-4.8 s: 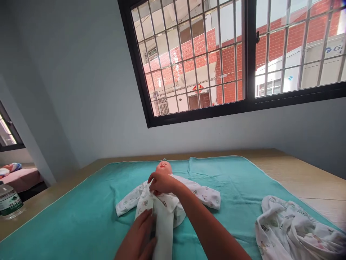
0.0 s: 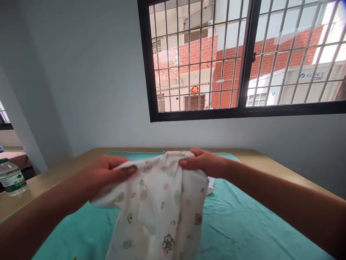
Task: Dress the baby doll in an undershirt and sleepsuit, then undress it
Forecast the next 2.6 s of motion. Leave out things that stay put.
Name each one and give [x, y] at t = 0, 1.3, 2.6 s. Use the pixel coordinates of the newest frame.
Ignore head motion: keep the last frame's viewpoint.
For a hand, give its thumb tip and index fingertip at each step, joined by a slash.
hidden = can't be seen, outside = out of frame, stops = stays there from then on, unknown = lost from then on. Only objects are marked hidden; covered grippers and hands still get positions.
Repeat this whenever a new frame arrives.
white animal-print sleepsuit: [159, 206] [174, 229] [173, 230]
right hand: [181, 164]/[181, 174] [189, 214]/[187, 211] [193, 231]/[173, 217]

